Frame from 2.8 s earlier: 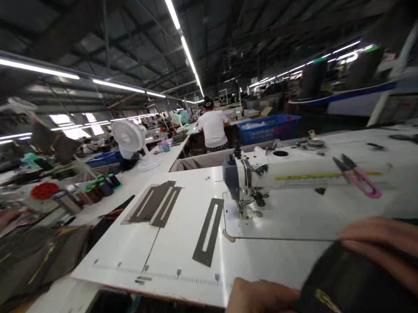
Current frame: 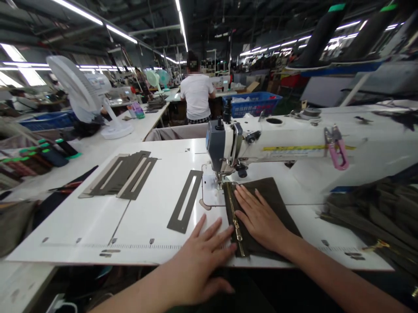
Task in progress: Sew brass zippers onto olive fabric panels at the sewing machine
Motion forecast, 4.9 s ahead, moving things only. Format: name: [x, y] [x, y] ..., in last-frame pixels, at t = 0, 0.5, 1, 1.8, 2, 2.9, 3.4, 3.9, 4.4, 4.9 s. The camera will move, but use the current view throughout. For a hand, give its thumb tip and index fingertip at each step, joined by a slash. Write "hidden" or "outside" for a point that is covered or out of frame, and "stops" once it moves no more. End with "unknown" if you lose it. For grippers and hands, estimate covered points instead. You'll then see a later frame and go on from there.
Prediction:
olive fabric panel with brass zipper: [258, 217] [257, 217] [255, 214] [261, 227] [259, 227] [259, 224] [262, 226] [258, 225] [261, 228] [257, 221]
slotted olive fabric strip: [186, 200] [193, 213] [198, 243] [232, 238] [228, 238] [217, 230] [219, 231] [221, 235] [220, 230] [225, 228]
left hand: [234, 285]/[238, 235] [199, 265]/[196, 212] [189, 259]/[204, 223] [219, 205]/[226, 201] [218, 207]/[225, 202] [212, 207]/[221, 198] [211, 207]/[224, 198] [218, 208]/[223, 201] [213, 209]/[225, 201] [217, 207]/[224, 201]
right hand: [237, 211]/[233, 193] [243, 208]/[229, 197] [237, 204]/[228, 190] [235, 220]/[224, 203] [237, 219]/[224, 202] [229, 211]/[223, 192] [232, 214]/[226, 194] [229, 215]/[222, 194] [230, 218]/[225, 195] [230, 218]/[220, 199]

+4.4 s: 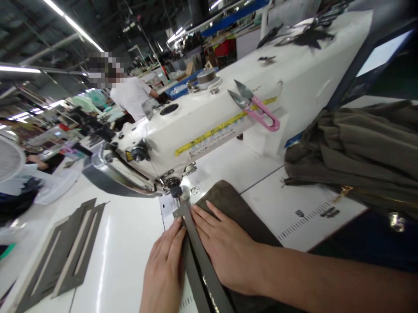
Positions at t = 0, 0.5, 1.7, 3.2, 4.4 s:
olive fabric panel with brass zipper: [235, 243] [228, 238] [218, 218] [212, 217] [205, 195]
slotted olive fabric strip: [199, 265] [199, 262] [198, 240] [187, 233] [181, 209]
left hand: [176, 251]/[187, 230] [179, 246]/[187, 228] [178, 220]/[185, 207] [181, 237]/[185, 220] [177, 217]/[184, 210]
right hand: [195, 255]/[182, 224] [201, 248]/[181, 230] [201, 221]/[182, 207] [206, 274]/[199, 267] [187, 238]/[184, 234]

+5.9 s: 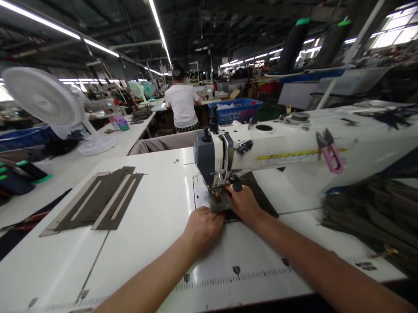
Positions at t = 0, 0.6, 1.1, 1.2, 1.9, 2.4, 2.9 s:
olive fabric panel with brass zipper: [245, 195] [247, 195] [243, 198] [244, 198] [243, 193] [243, 185] [241, 186]
slotted olive fabric strip: [218, 195] [220, 194] [219, 204] [219, 204] [221, 196] [220, 192] [219, 193]
left hand: [221, 219]/[223, 223] [221, 220]/[224, 222] [219, 234]/[219, 217] [219, 230]/[224, 219] [218, 216]/[224, 214] [215, 200]/[219, 202] [215, 197]/[218, 200]
right hand: [225, 192]/[224, 196] [225, 191]/[228, 194] [234, 222]/[222, 218] [236, 222]/[222, 218] [232, 209]/[223, 210] [230, 196]/[225, 201] [230, 195]/[226, 201]

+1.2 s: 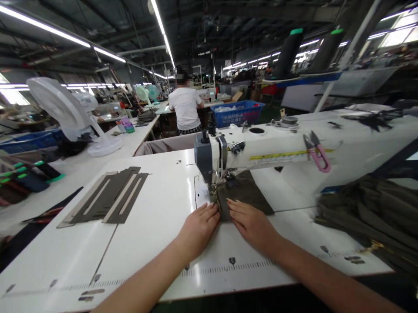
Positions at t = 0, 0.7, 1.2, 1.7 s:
olive fabric panel with brass zipper: [242, 195] [242, 190] [242, 184] [240, 184]
slotted olive fabric strip: [219, 200] [220, 193] stops
left hand: [218, 223]/[223, 214] [217, 210]/[223, 209] [215, 197]/[219, 198] [215, 193]/[219, 197]
right hand: [234, 217]/[222, 213] [231, 205]/[222, 206] [229, 193]/[225, 198] [229, 192]/[226, 198]

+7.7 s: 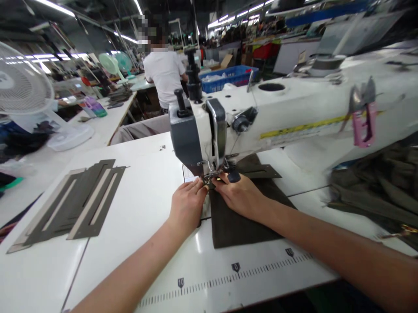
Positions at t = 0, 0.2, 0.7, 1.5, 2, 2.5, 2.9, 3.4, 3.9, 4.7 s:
olive fabric panel with brass zipper: [248, 200] [249, 201] [249, 201] [245, 200] [245, 204] [246, 201] [243, 203] [212, 242] [214, 242] [239, 250]
slotted olive fabric strip: [245, 177] [241, 176] [240, 177] [240, 175] [242, 176] [241, 176] [237, 175] [227, 235] [228, 237] [248, 215]
left hand: [206, 191]/[209, 191] [202, 190]/[206, 190] [200, 191]/[202, 191] [197, 187]/[200, 188] [202, 192]/[204, 192] [204, 191]/[206, 191] [197, 194]/[204, 192] [206, 217]/[214, 216] [213, 213]/[216, 210] [216, 206]/[225, 202]
right hand: [218, 187]/[214, 187] [217, 192]/[215, 192] [217, 195]/[219, 195] [213, 200]/[210, 188] [214, 198]/[215, 197] [217, 190]/[210, 187] [241, 184]/[234, 171] [235, 246]/[233, 259] [233, 262]/[237, 270] [258, 261]/[247, 258]

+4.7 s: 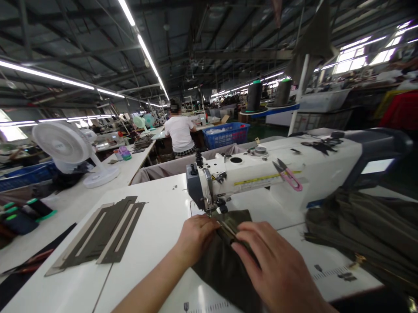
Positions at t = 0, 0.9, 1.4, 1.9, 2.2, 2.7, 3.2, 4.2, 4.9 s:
olive fabric panel with brass zipper: [229, 256] [241, 246] [245, 250] [249, 251] [243, 248] [243, 248] [245, 247] [240, 242] [242, 241]
slotted olive fabric strip: [234, 233] [218, 242] [222, 259] [227, 259] [223, 256] [223, 258] [225, 257] [221, 245] [221, 244]
left hand: [216, 229]/[222, 227] [210, 248]/[216, 248] [214, 245]/[218, 237] [214, 241]/[218, 234] [209, 235]/[214, 232] [211, 234]/[219, 228] [213, 232]/[217, 227] [208, 236]/[215, 230] [213, 247]/[219, 240]

